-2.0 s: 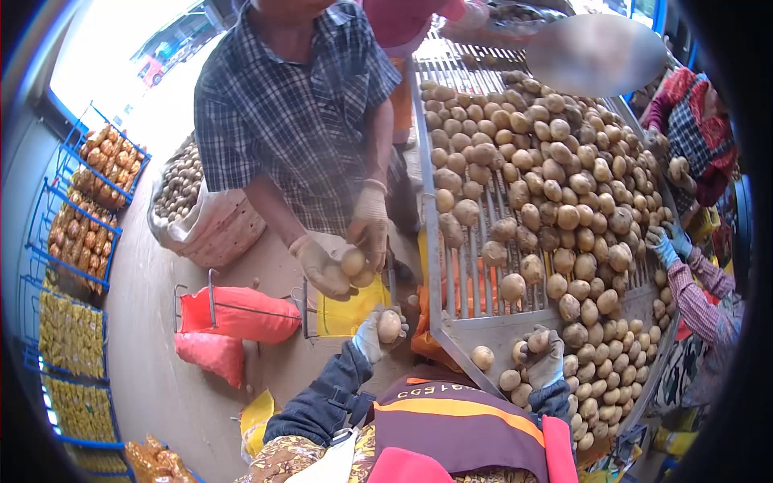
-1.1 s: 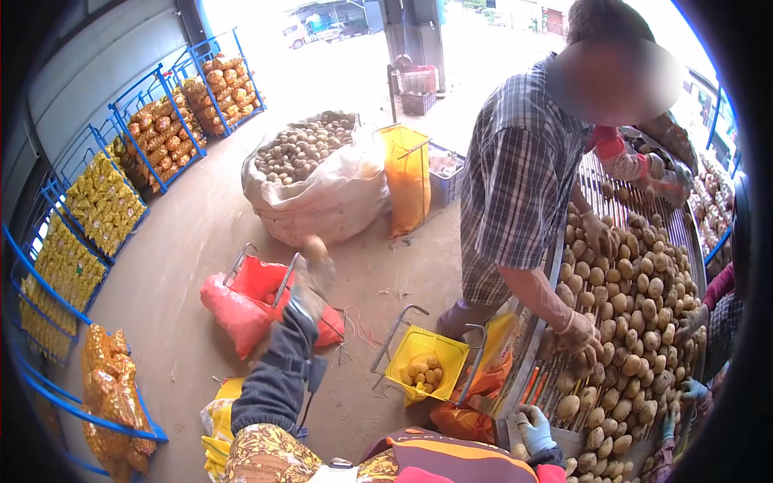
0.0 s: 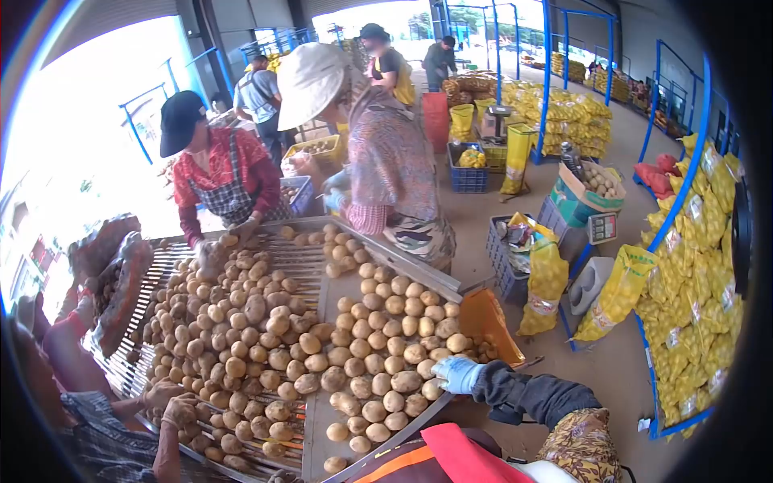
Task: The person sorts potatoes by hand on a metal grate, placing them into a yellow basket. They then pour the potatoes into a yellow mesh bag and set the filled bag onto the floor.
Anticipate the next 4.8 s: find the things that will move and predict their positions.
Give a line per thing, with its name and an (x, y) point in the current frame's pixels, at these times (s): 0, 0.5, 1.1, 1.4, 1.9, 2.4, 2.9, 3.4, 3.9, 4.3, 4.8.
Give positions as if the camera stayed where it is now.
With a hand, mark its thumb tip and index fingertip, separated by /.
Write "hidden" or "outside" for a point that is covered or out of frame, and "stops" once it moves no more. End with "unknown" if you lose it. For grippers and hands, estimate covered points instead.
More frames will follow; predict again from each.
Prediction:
large pale oval potato: hidden hidden hidden hidden hidden hidden hidden (293, 389) (262, 430) (223, 364) (245, 412)
left hand: outside/(283, 475) (329, 443)/(336, 438) outside (334, 473)/(323, 466) (370, 436)/(362, 412) (327, 399)/(313, 375) (282, 361)/(277, 350) (300, 385)/(289, 379) (230, 425)/(255, 409) (233, 360)/(216, 357) (232, 415)/(252, 406)
right hand: (435, 385)/(432, 375) (473, 375)/(473, 365) (418, 412)/(397, 404) (363, 443)/(347, 428) (354, 410)/(344, 396) (329, 378)/(323, 361) (337, 366)/(345, 344) (311, 369)/(313, 356) (270, 355)/(266, 343) (248, 346)/(241, 328) (250, 349)/(243, 336)

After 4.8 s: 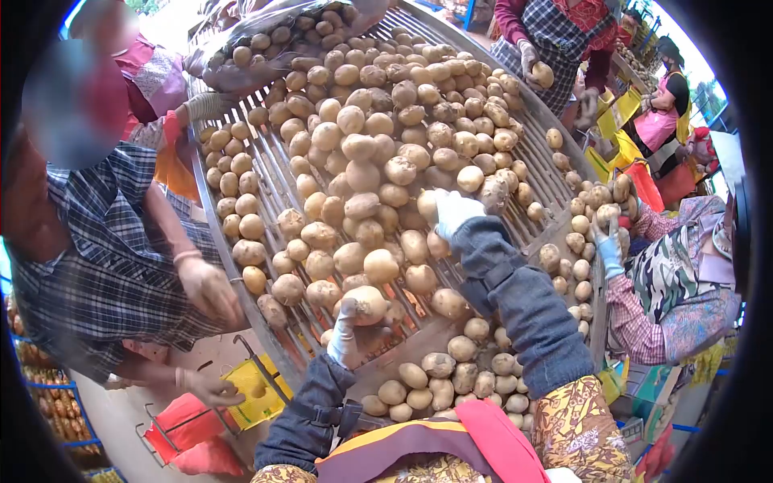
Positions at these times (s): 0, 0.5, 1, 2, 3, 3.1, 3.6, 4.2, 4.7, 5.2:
large pale oval potato: (364, 305) (334, 350) (375, 388) (368, 416) hidden hidden hidden hidden hidden hidden
pair of tan potatoes: (431, 206) (452, 247) (449, 369) (425, 364) hidden hidden hidden hidden hidden hidden
left hand: (345, 301)/(374, 297) (300, 331)/(328, 318) (334, 371)/(380, 366) (354, 394)/(376, 392) (204, 414)/(208, 410) (239, 399)/(223, 383) (405, 403)/(411, 375) (396, 418)/(387, 385) (396, 423)/(403, 398) (398, 418)/(404, 397)
right hand: (437, 224)/(442, 198) (435, 233)/(445, 208) (446, 349)/(454, 327) (407, 357)/(418, 330) (443, 314)/(442, 311) (422, 357)/(425, 344) (438, 398)/(435, 384) (420, 396)/(420, 383) (419, 391)/(417, 376) outside

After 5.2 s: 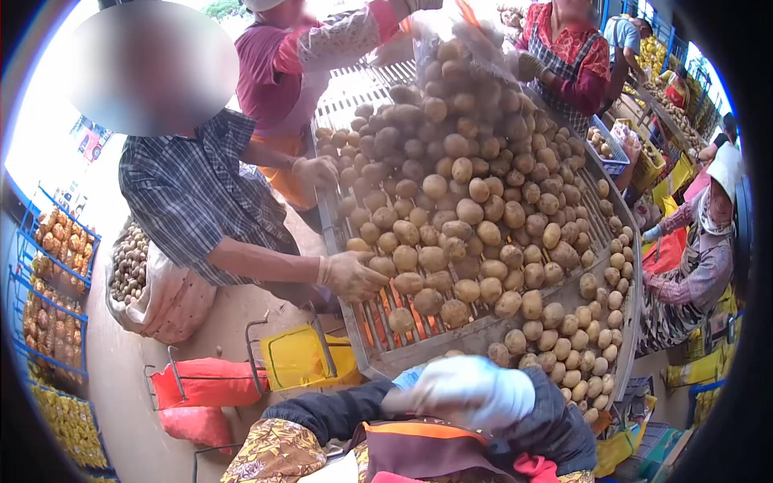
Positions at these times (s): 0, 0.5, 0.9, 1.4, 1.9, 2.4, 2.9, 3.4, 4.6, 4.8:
handful of potatoes: hidden hidden hidden hidden hidden (399, 374) (377, 366) (373, 360) hidden hidden
left hand: (440, 395)/(452, 374) (411, 348)/(418, 332) (390, 252)/(382, 242) (398, 312)/(396, 298) (422, 381)/(431, 357) (390, 357)/(413, 357) (351, 346)/(381, 343) (337, 343)/(368, 341) (261, 363)/(263, 358) (386, 382)/(381, 351)
right hand: (433, 402)/(408, 408) (447, 327)/(444, 310) (405, 248)/(404, 223) (398, 283)/(403, 265) (488, 373)/(488, 354) (462, 348)/(449, 336) (479, 341)/(473, 319) (414, 318)/(393, 324) (394, 356)/(401, 324) (449, 395)/(449, 367)

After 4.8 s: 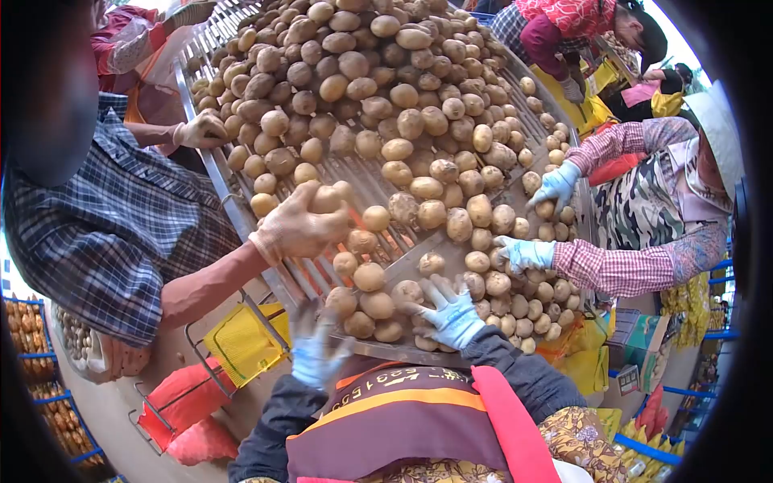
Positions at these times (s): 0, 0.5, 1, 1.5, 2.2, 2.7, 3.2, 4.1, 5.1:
handful of large potatoes: hidden hidden hidden hidden (428, 283) (239, 364) hidden hidden hidden
left hand: (350, 341)/(332, 310) (462, 322)/(471, 299) (448, 224)/(450, 207) (444, 233)/(452, 219) (383, 269)/(413, 258) (218, 374)/(227, 354) (335, 280)/(313, 248) (509, 238)/(521, 222) (529, 217)/(526, 189)
right hand: (420, 331)/(410, 302) (458, 227)/(454, 206) (480, 213)/(490, 192) (471, 191)/(468, 175) (467, 239)/(433, 248) (245, 359)/(243, 337) (367, 270)/(377, 236) (518, 248)/(537, 232) (542, 182)/(552, 168)

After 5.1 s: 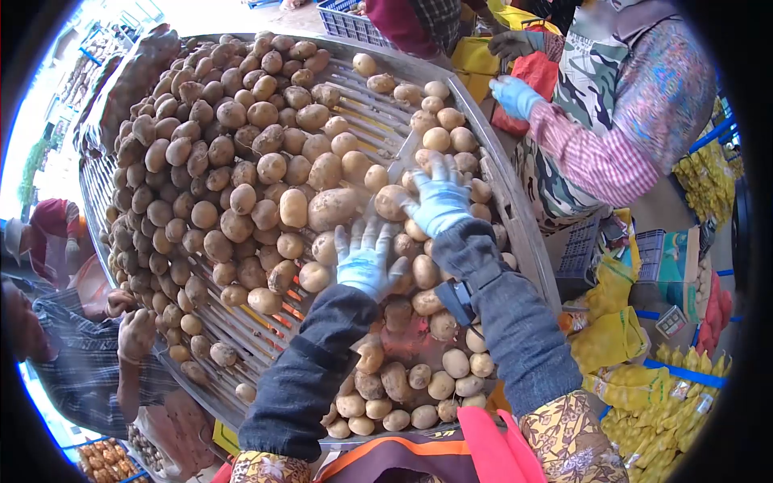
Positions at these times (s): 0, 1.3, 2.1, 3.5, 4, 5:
very large oblong potato: (335, 209) (310, 325) (260, 405) (263, 404) (247, 423) (252, 422)
large scuffed yellow potato: hidden (265, 400) (257, 453) (260, 450) (241, 464) (256, 462)
left hand: (403, 261)/(383, 223) (240, 370)/(261, 366) (228, 435)/(242, 397) (246, 432)/(239, 396) (208, 435)/(244, 432) (245, 449)/(236, 410)
right hand: (402, 199)/(413, 166) (307, 299)/(275, 317) (232, 413)/(235, 392) (224, 390)/(230, 389) (233, 448)/(217, 424) (216, 421)/(222, 416)

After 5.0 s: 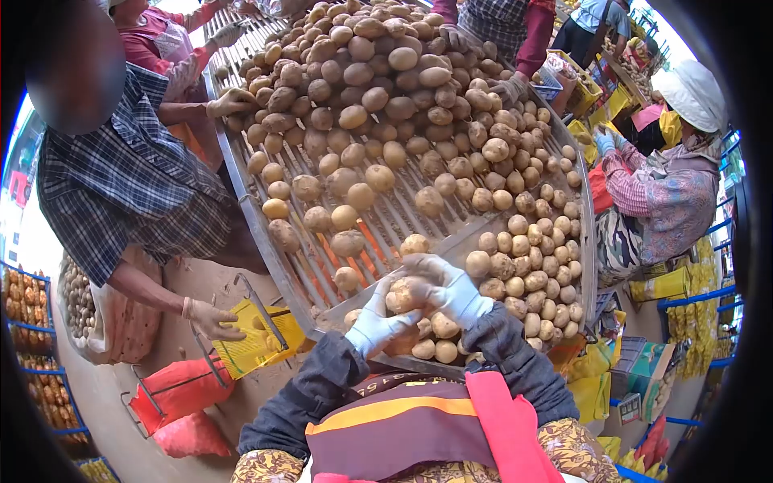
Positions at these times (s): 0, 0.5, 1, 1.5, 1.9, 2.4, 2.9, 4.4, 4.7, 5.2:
very large oblong potato: (407, 295) (420, 292) (425, 280) (402, 275) (389, 283) (354, 318) hidden hidden hidden hidden
large scuffed yellow potato: (400, 338) (405, 332) (410, 316) (398, 303) (424, 281) (337, 356) hidden hidden hidden hidden
left hand: (421, 311)/(406, 274) (411, 291)/(426, 279) (401, 273)/(422, 283) (389, 270)/(415, 268) (376, 281)/(395, 271) (318, 316)/(360, 321) (264, 329)/(232, 311) (304, 231)/(285, 216) (345, 311)/(344, 272) (411, 332)/(432, 309)
right hand: (423, 265)/(413, 268) (446, 275)/(447, 271) (435, 261)/(430, 259) (410, 322)/(409, 300) (458, 259)/(418, 269) (368, 305)/(365, 300) (392, 343)/(372, 319) (304, 234)/(297, 210) (402, 311)/(392, 280) (472, 354)/(467, 330)

